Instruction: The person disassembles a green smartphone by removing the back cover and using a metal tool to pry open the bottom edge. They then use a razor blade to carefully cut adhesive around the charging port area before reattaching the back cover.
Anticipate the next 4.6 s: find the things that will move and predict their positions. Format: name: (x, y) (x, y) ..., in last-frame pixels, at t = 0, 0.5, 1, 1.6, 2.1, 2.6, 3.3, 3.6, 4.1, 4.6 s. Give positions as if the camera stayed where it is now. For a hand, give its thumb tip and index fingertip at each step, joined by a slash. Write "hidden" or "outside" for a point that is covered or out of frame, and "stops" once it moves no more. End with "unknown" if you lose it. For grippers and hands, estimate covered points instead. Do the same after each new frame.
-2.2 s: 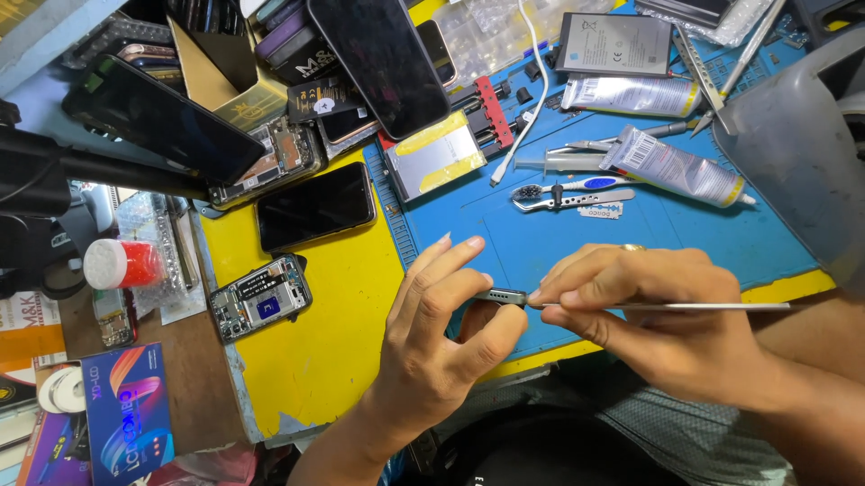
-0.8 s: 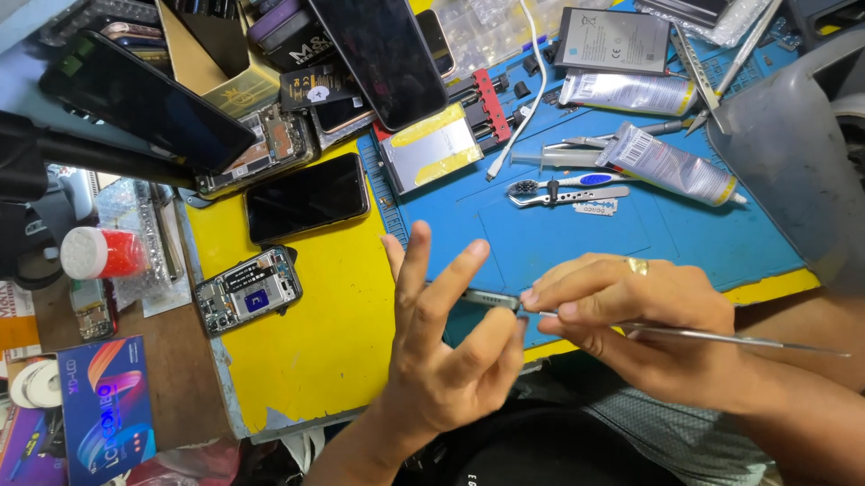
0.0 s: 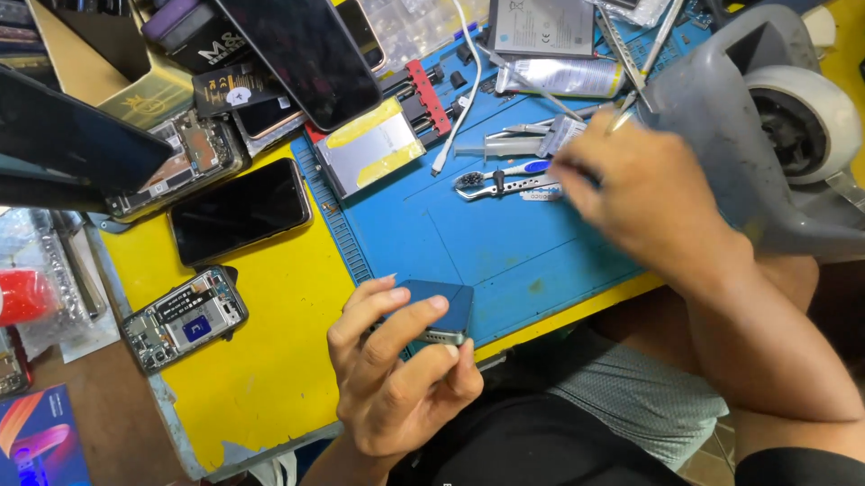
green smartphone: (430, 313) (416, 267) (419, 265) (420, 262) (419, 270) (421, 270) (418, 271) (420, 269) (423, 259) (417, 259)
long metal pry tool: (543, 94) (529, 107) stops
double-edge razor blade: (542, 192) (526, 192) (525, 204) (531, 234) (535, 239) (543, 216) (487, 266) (478, 272) (464, 280) (441, 272)
left hand: (469, 348)/(449, 356) (461, 303)/(444, 307) (461, 302)/(447, 298) (450, 302)/(439, 297) (449, 300)/(435, 297) (451, 304)/(436, 300) (447, 300)/(437, 292) (450, 293)/(439, 286) (451, 286)/(437, 277) (451, 289)/(405, 288)
right hand: (560, 171)/(566, 161) (553, 203)/(552, 200) (560, 223)/(533, 203) (568, 264)/(531, 244) (569, 267)/(540, 243) (569, 223)/(551, 200) (541, 277)/(498, 254) (519, 297)/(510, 281) (503, 305)/(494, 277) (486, 294)/(476, 277)

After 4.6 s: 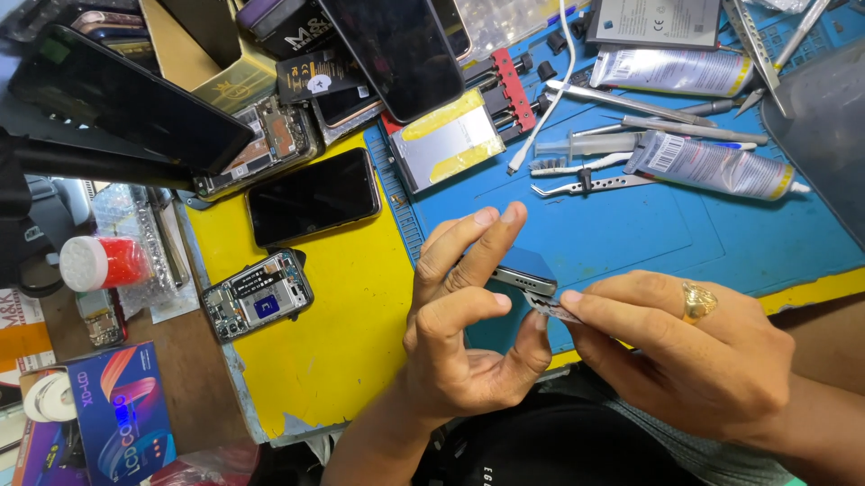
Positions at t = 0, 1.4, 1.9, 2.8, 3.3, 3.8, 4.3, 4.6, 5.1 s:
double-edge razor blade: (551, 308) (572, 306) (570, 306) (549, 308) (560, 303) (583, 288) (605, 274) (582, 302) (568, 298)
left hand: (545, 316)/(497, 311) (536, 307)/(500, 308) (537, 305)/(503, 306) (532, 309)/(503, 303) (532, 307)/(503, 304) (561, 309)/(555, 288) (565, 300)/(539, 300) (546, 298)/(538, 293) (543, 292)/(538, 290)
right hand: (572, 315)/(566, 299) (592, 310)/(584, 300) (591, 311)/(586, 301) (573, 317)/(570, 310) (577, 307)/(575, 304) (611, 253)/(614, 245) (603, 275)/(608, 268) (600, 306)/(587, 286) (587, 302)/(578, 287)

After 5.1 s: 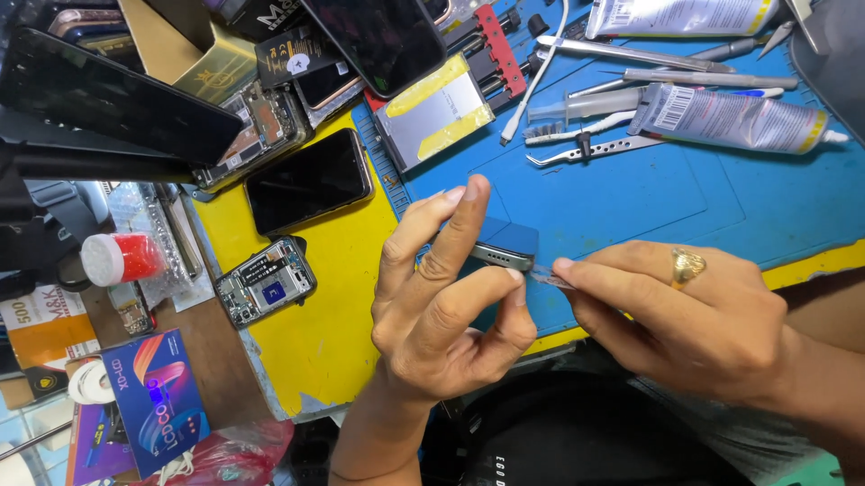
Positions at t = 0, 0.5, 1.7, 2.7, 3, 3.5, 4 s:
green smartphone: (491, 251) (485, 257) (473, 251) (467, 252) (465, 251) (474, 256) (450, 247)
double-edge razor blade: (550, 278) (558, 275) (567, 273) hidden hidden hidden (558, 259)
left hand: (513, 275)/(509, 273) (503, 279)/(507, 277) (537, 293)/(514, 286) (521, 277)/(503, 288) (513, 274)/(492, 286) (512, 270)/(492, 289) (490, 266)/(470, 277)
right hand: (571, 282)/(560, 267) (575, 274)/(563, 265) (579, 269)/(571, 265) (758, 409)/(757, 395) (746, 412)/(750, 400) outside (585, 271)/(589, 257)

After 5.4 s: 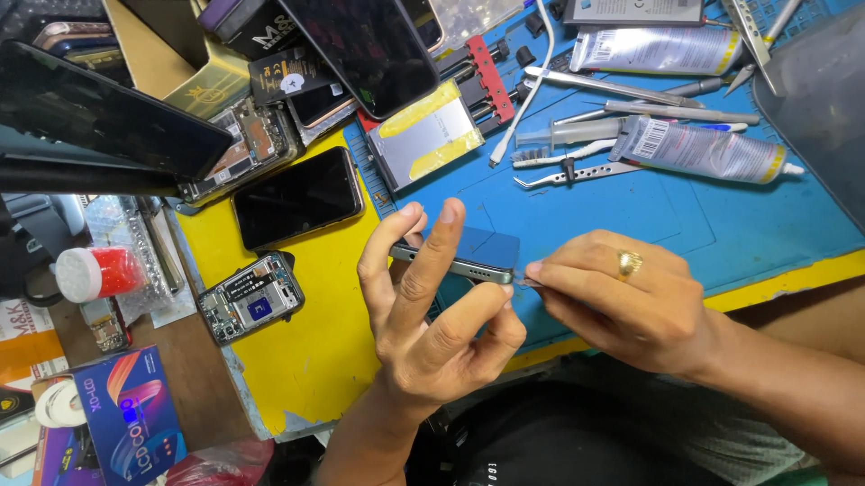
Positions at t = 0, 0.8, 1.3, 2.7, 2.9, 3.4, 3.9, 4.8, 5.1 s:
green smartphone: (462, 257) (463, 263) (523, 257) (484, 254) stops
double-edge razor blade: (527, 281) (576, 226) (608, 189) (584, 305) (585, 305) (578, 303) (577, 298) stops
left hand: (497, 290)/(499, 294) (485, 292)/(485, 305) (561, 298)/(594, 286) (549, 283)/(559, 296) (550, 282)/(560, 295) (546, 281)/(556, 294) stops
right hand: (541, 291)/(537, 270) (607, 252)/(610, 236) (626, 203)/(635, 191) (609, 309)/(597, 288) (612, 309)/(599, 289) (604, 308)/(587, 288) (603, 302)/(589, 283) stops

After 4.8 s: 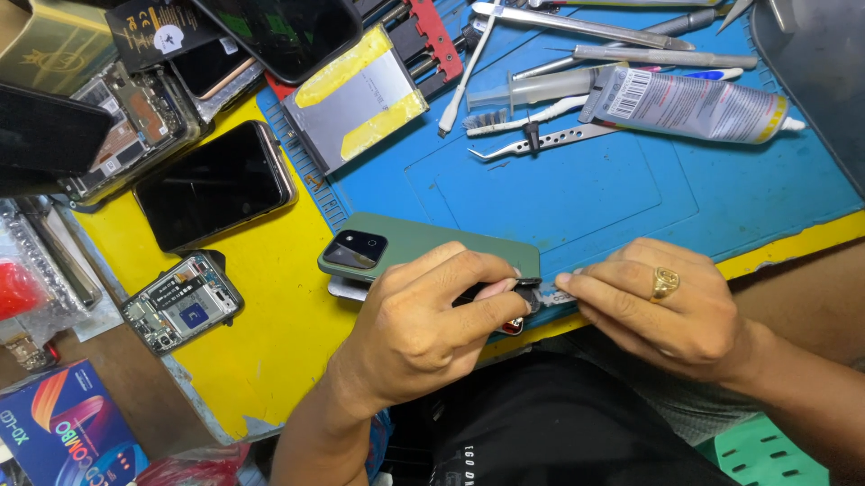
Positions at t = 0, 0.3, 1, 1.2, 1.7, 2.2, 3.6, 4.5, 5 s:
double-edge razor blade: (553, 297) (553, 299) (560, 286) (562, 286) (559, 286) (559, 281) (553, 273) (551, 266) (545, 263)
left hand: (505, 290)/(518, 302) (506, 291)/(517, 302) (504, 280)/(520, 300) (505, 277)/(521, 299) (503, 275)/(523, 300) (502, 274)/(523, 299) (506, 268)/(523, 295) (505, 261)/(529, 289) (504, 260)/(528, 286)
right hand: (579, 298)/(563, 275) (577, 301)/(565, 281) (582, 290)/(573, 269) (584, 293)/(576, 274) (580, 290)/(569, 267) (580, 285)/(572, 263) (577, 279)/(565, 255) (574, 273)/(562, 249) (563, 274)/(556, 249)

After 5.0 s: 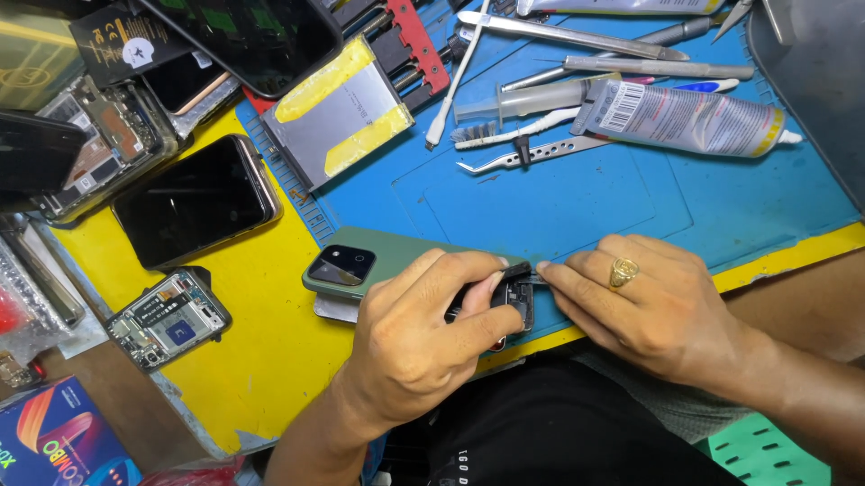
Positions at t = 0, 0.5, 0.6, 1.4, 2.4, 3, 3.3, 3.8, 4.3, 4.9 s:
green smartphone: (415, 269) (414, 267) (414, 267) (414, 268) (413, 270) (412, 287) (410, 305) (389, 305) (386, 298) (374, 259)
double-edge razor blade: (535, 278) (544, 276) (542, 278) (539, 277) (534, 280) (587, 203) stops
left hand: (491, 285)/(517, 309) (490, 281)/(515, 308) (490, 283)/(516, 309) (494, 281)/(517, 308) (493, 279)/(516, 309) (486, 320)/(504, 335) (483, 371)/(483, 375) (353, 347)/(342, 329) (346, 331)/(283, 269) (390, 313)/(363, 218)
right hand: (554, 289)/(546, 264) (565, 283)/(554, 260) (565, 285)/(554, 264) (560, 283)/(548, 261) (556, 285)/(547, 263) (628, 230)/(608, 195) (555, 326)/(532, 281) (454, 362)/(431, 272) (457, 363)/(416, 243) (463, 383)/(412, 262)

